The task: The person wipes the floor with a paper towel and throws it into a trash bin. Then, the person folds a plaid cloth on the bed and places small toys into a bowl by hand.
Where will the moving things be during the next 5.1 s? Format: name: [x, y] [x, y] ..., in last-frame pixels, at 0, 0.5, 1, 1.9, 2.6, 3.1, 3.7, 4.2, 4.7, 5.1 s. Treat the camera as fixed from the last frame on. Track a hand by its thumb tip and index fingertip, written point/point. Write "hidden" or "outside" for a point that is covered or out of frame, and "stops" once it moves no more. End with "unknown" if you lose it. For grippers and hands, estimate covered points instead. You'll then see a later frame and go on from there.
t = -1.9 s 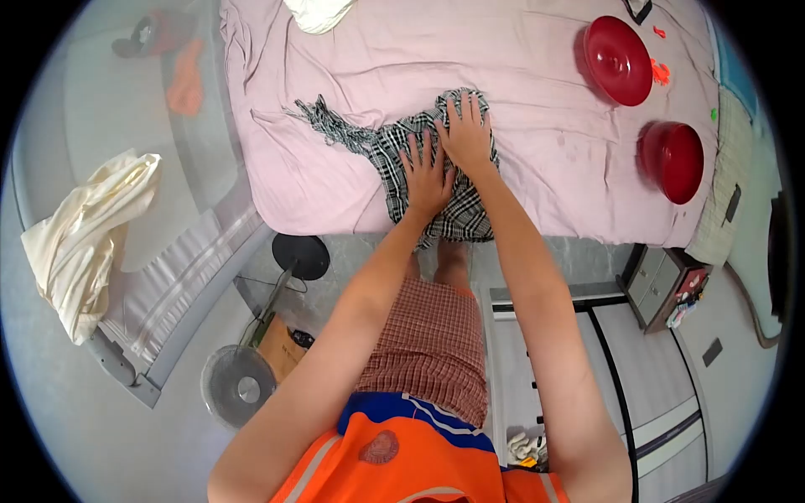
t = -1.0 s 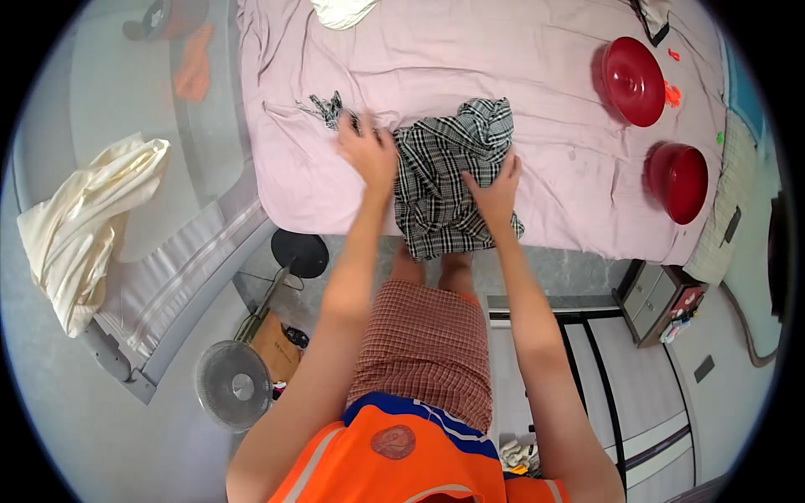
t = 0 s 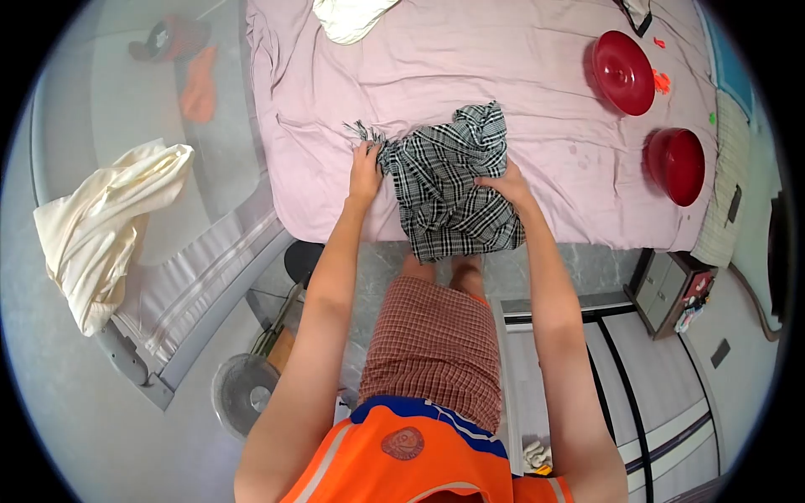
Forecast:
black and white plaid cloth: [453, 184] [480, 221] [513, 178] [481, 116] [481, 116] [481, 116] [481, 113] [484, 117] [389, 145] [339, 151]
pink bed sheet: [509, 91] [509, 91] [509, 91] [509, 91] [467, 207] [459, 212] [513, 97] stops
left hand: [375, 164]/[379, 144] [438, 161]/[447, 154] [477, 143]/[484, 147] [426, 211]/[423, 198] [411, 274]/[408, 268] [426, 250]/[418, 250] [411, 109]/[415, 117] [470, 120]/[460, 113] [360, 160]/[349, 150] [303, 162]/[292, 154]
right hand: [478, 181]/[488, 155] [519, 239]/[526, 212] [558, 185]/[569, 162] [537, 158]/[544, 164] [484, 243]/[494, 243] [483, 262]/[484, 262] [529, 155]/[533, 170] [516, 133]/[530, 126] [429, 161]/[448, 130] [360, 166]/[387, 139]

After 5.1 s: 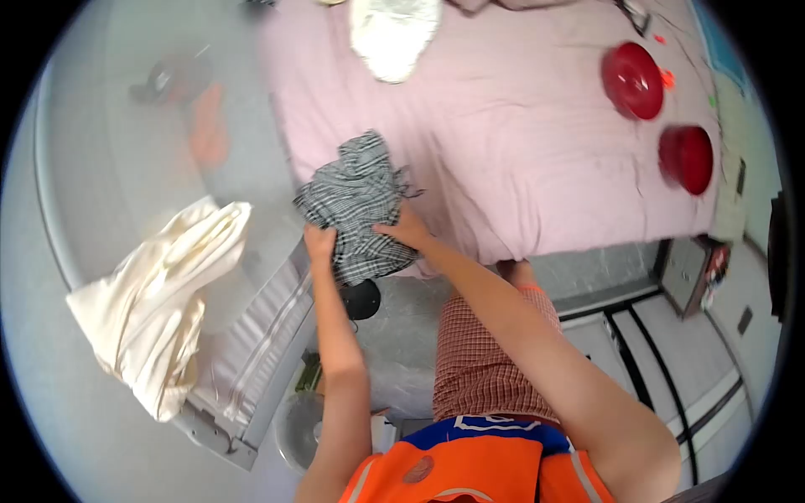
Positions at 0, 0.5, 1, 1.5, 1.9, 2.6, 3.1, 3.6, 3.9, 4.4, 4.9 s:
black and white plaid cloth: [357, 209] [372, 222] [362, 212] [372, 211] [357, 216] stops
deep red bowl: [686, 158] [686, 158] [686, 158] [686, 158] [686, 158] [681, 150] [675, 111] [651, 57] [630, 36] stops
shallow red lid: [633, 80] [633, 80] [633, 80] [633, 80] [633, 80] [633, 80] [628, 68] [581, 30] [565, 29] [579, 29] [579, 29]
left hand: [328, 228]/[317, 220] [326, 170]/[326, 166] [348, 184]/[338, 174] [372, 194]/[351, 180] [481, 220]/[472, 186] [658, 130]/[631, 126] [627, 97]/[629, 102] [581, 59]/[578, 59] [558, 55]/[551, 55] [602, 65]/[599, 82] [635, 47]/[608, 36]
right hand: [375, 230]/[395, 197] [385, 247]/[406, 217] [378, 227]/[396, 198] [469, 241]/[469, 227] [608, 246]/[602, 238] [695, 180]/[690, 174] [694, 146]/[690, 140] [673, 87]/[670, 89] [652, 61]/[649, 66] [670, 105]/[664, 105] [671, 116]/[674, 113]

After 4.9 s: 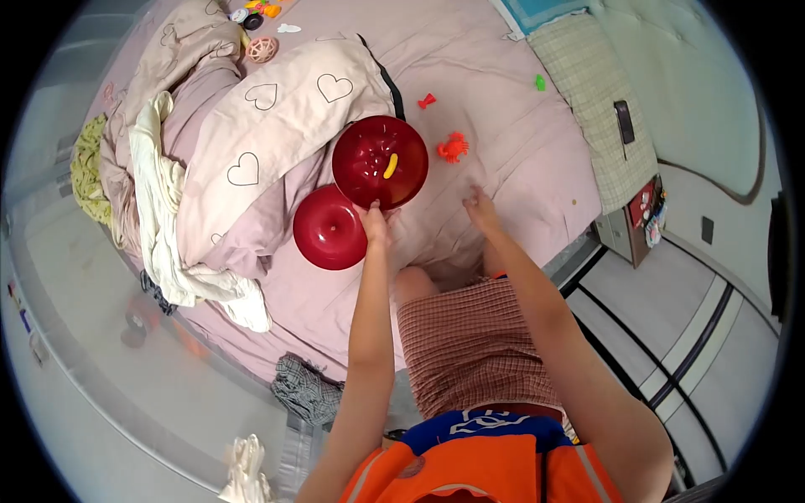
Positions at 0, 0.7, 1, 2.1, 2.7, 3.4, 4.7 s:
deep red bowl: [380, 163] [450, 166] [536, 135] [489, 77] [482, 31] [441, 66] [405, 94]
orange toy crab: [453, 147] [486, 176] [507, 142] [413, 97] stops
left hand: [379, 201]/[359, 198] [453, 211]/[424, 198] [527, 178]/[503, 158] [469, 117]/[442, 90] [489, 60]/[457, 54] [439, 94]/[415, 90] [395, 128]/[378, 122]
right hand: [464, 202]/[471, 186] [506, 173]/[501, 157] [592, 151]/[593, 127] [576, 83]/[570, 72] [550, 81]/[545, 76] [523, 82]/[530, 72] [479, 65]/[476, 59]

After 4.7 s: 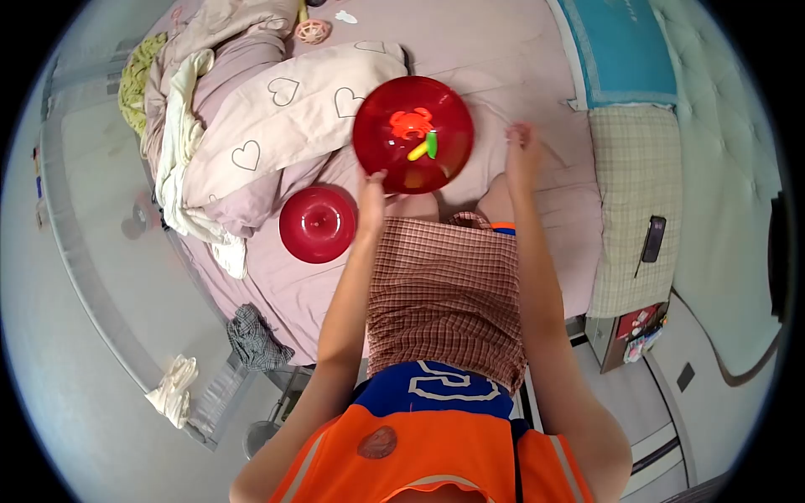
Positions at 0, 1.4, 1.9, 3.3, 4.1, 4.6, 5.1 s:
deep red bowl: [413, 135] outside outside [398, 2] outside outside outside
left hand: [383, 170]/[376, 154] [247, 60]/[249, 43] [268, 8]/[267, 2] [391, 34]/[370, 29] [400, 26]/[382, 22] [401, 17]/[388, 18] [396, 17]/[381, 14]
right hand: [505, 130]/[506, 121] outside outside outside outside outside outside

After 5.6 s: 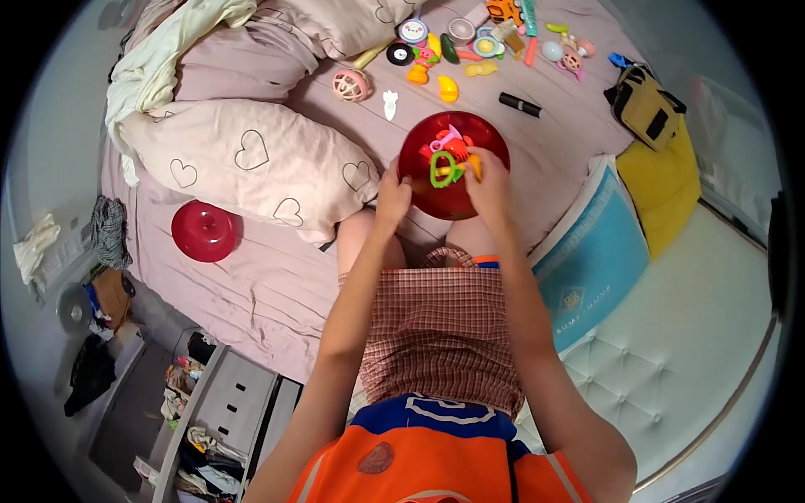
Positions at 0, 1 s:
right hand: [470, 166]/[473, 150] [507, 110]/[517, 100]

